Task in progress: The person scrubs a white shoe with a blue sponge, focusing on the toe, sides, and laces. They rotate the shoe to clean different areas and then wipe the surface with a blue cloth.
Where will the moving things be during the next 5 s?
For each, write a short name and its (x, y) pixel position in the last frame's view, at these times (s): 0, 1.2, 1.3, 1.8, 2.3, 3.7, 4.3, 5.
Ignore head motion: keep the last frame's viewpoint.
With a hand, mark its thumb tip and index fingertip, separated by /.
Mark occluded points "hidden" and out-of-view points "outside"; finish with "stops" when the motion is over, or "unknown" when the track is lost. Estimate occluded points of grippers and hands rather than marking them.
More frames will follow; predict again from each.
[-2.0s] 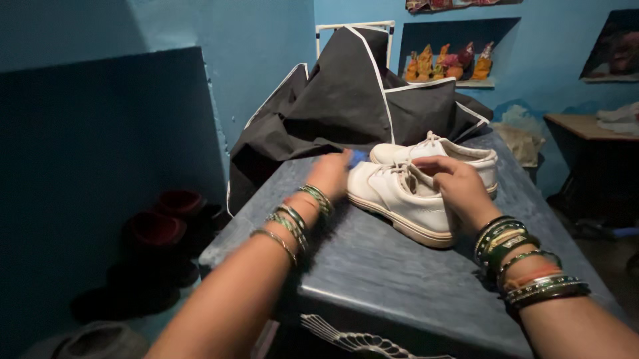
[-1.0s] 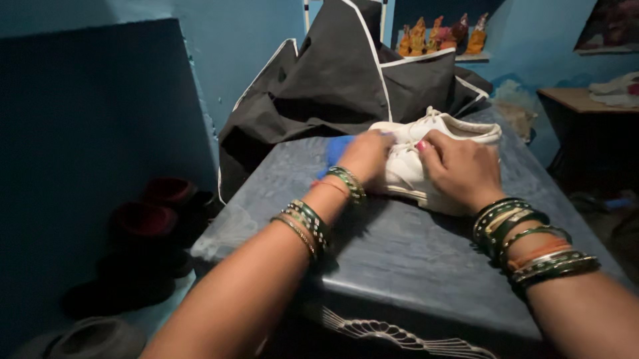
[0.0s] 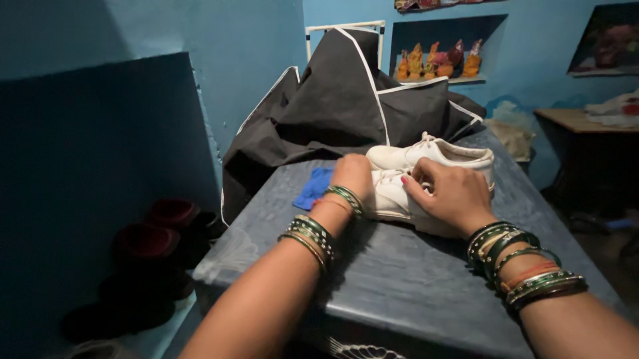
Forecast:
white lace-up shoe: (399, 197) (390, 191) (396, 192) (393, 192) (395, 188) (403, 188) (392, 165) (395, 180)
blue cloth: (316, 187) (292, 199) (293, 199) (292, 195) (300, 186) (367, 149) (360, 148) (351, 138)
left hand: (368, 172)/(368, 169) (336, 164)/(346, 151) (338, 169)/(348, 159) (342, 170)/(348, 166) (348, 168)/(355, 159) (371, 147)/(372, 144) (398, 177)/(418, 153) (365, 154)/(367, 145)
right hand: (406, 180)/(419, 180) (419, 196)/(415, 171) (427, 173)/(432, 158) (390, 163)/(414, 170) (396, 139)/(388, 152) (393, 174)/(379, 175) (457, 146)/(408, 147) (465, 139)/(383, 149)

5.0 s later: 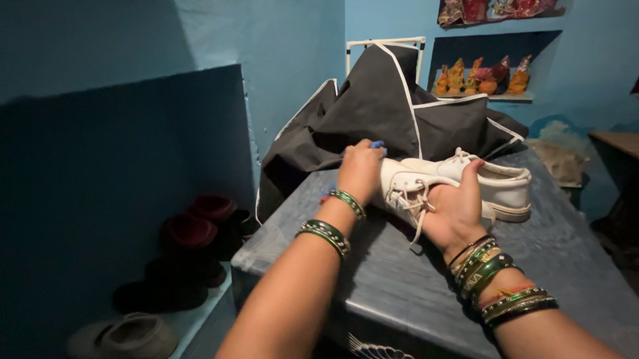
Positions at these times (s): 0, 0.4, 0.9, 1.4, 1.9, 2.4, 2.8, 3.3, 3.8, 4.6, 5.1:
blue cloth: (375, 149) (334, 179) (329, 176) (355, 164) (374, 160) (388, 176) (364, 168) (371, 177) (387, 178) (362, 165) (377, 170)
left hand: (387, 164)/(390, 156) (385, 164)/(387, 162) (374, 174)/(376, 167) (399, 170)/(398, 168) (397, 183)/(398, 176) (426, 192)/(429, 180) (395, 176)/(395, 173) (416, 184)/(419, 179) (422, 198)/(429, 182) (396, 180)/(397, 176) (421, 183)/(424, 177)
right hand: (483, 155)/(405, 161) (475, 157)/(397, 163) (469, 156)/(392, 164) (471, 154)/(394, 165) (470, 153)/(396, 166) (473, 151)/(408, 159) (470, 155)/(396, 168) (466, 155)/(401, 163) (470, 155)/(409, 162) (469, 153)/(396, 165) (468, 151)/(401, 164)

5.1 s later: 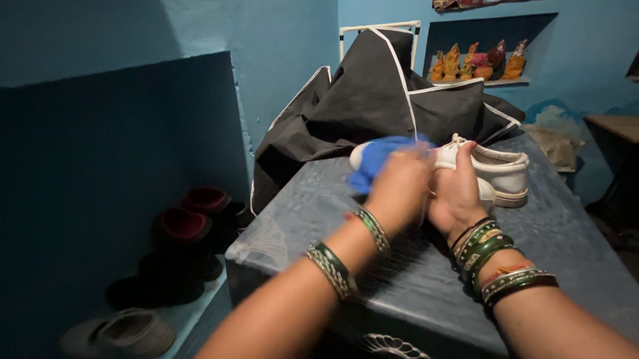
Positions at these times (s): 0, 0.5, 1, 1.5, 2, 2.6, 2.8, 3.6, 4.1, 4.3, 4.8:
white lace-up shoe: (424, 173) (416, 174) (415, 175) (422, 177) (411, 183) (412, 179) (414, 172) (398, 168) (406, 171) (414, 180) (412, 184)
blue cloth: (379, 160) (401, 162) (393, 159) (385, 150) (360, 149) (342, 166) (385, 154) (376, 152) (386, 153) (340, 154) (373, 146)
left hand: (425, 173)/(427, 167) (437, 175)/(447, 157) (431, 176)/(441, 160) (415, 168)/(422, 157) (382, 162)/(387, 149) (381, 151)/(379, 146) (429, 180)/(439, 161) (416, 162)/(416, 159) (429, 171)/(433, 167) (375, 152)/(380, 144) (373, 158)/(379, 147)
right hand: (474, 139)/(404, 153) (479, 138)/(416, 146) (472, 139)/(409, 151) (474, 141)/(404, 152) (466, 143)/(393, 156) (470, 139)/(393, 154) (469, 139)/(406, 148) (457, 129)/(390, 148) (469, 137)/(406, 147) (463, 141)/(388, 155) (462, 140)/(386, 157)

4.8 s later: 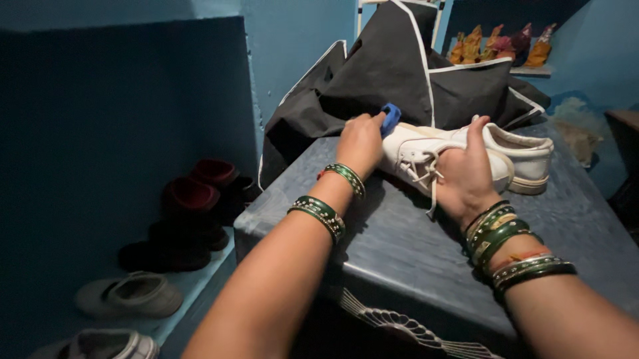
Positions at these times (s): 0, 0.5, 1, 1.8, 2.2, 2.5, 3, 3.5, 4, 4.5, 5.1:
white lace-up shoe: (429, 158) (431, 158) (442, 152) (434, 154) (431, 149) (431, 139) (452, 127) (438, 124) (427, 128) (419, 158) (420, 167)
blue cloth: (389, 118) (363, 135) (396, 120) (408, 125) (404, 139) (363, 82) (395, 65) (405, 101) (401, 111) (367, 138) (382, 149)
left hand: (388, 131)/(395, 119) (396, 133)/(403, 117) (404, 144)/(409, 123) (436, 163)/(439, 158) (438, 160)/(453, 139) (379, 125)/(387, 85) (426, 127)/(447, 74) (445, 142)/(474, 114) (448, 141)/(463, 121) (410, 142)/(419, 124) (426, 166)/(427, 139)
right hand: (489, 111)/(403, 129) (482, 112)/(400, 129) (421, 142)/(400, 145) (407, 168)/(405, 160) (412, 157)/(407, 159) (445, 131)/(430, 129) (494, 118)/(463, 106) (534, 100)/(464, 92) (528, 98)/(445, 102) (440, 112)/(421, 129) (433, 177)/(447, 163)

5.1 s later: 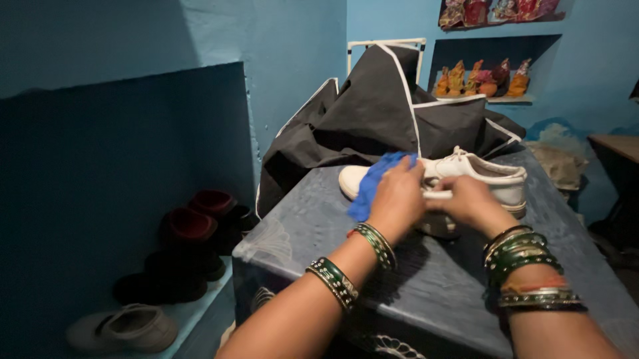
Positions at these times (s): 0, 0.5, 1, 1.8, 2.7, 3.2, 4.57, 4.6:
white lace-up shoe: (414, 197) (410, 181) (414, 181) (407, 192) (404, 187) (415, 182) (412, 181) (411, 178)
blue cloth: (377, 182) (434, 151) (444, 159) (355, 158) (349, 150) (421, 155) (430, 161) (431, 160)
left hand: (419, 197)/(418, 172) (438, 187)/(449, 161) (437, 184)/(438, 169) (375, 176)/(376, 164) (365, 164)/(368, 152) (433, 186)/(432, 174) (434, 191)/(435, 168) (444, 200)/(450, 174)
right hand: (427, 207)/(439, 194) (451, 185)/(455, 186) (442, 172)/(435, 182) (415, 198)/(432, 194) (418, 194)/(434, 187) (441, 175)/(444, 180) (455, 176)/(450, 181) (458, 176)/(451, 179)

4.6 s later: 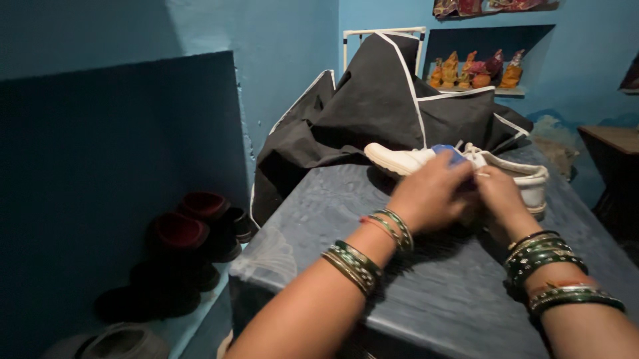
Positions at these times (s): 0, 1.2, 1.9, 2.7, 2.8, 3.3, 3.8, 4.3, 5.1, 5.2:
white lace-up shoe: (419, 175) (423, 187) (422, 183) (437, 210) (436, 206) (439, 200) (432, 197) (427, 194) (438, 197) (435, 198)
blue cloth: (447, 156) (376, 169) (390, 150) (386, 137) (388, 141) (429, 137) (434, 146) (394, 147) (422, 150) (450, 159)
left hand: (463, 201)/(469, 171) (384, 160)/(384, 151) (394, 165)/(392, 144) (388, 157)/(395, 146) (391, 151)/(394, 132) (433, 166)/(442, 147) (420, 161)/(422, 153) (392, 153)/(394, 141) (432, 169)/(427, 156) (444, 176)/(442, 157)
right hand: (473, 171)/(464, 175) (450, 182)/(458, 186) (419, 186)/(441, 177) (471, 144)/(447, 161) (486, 128)/(445, 150) (497, 136)/(446, 148) (483, 136)/(433, 146) (489, 139)/(432, 153) (501, 137)/(440, 152) (498, 133)/(434, 146)

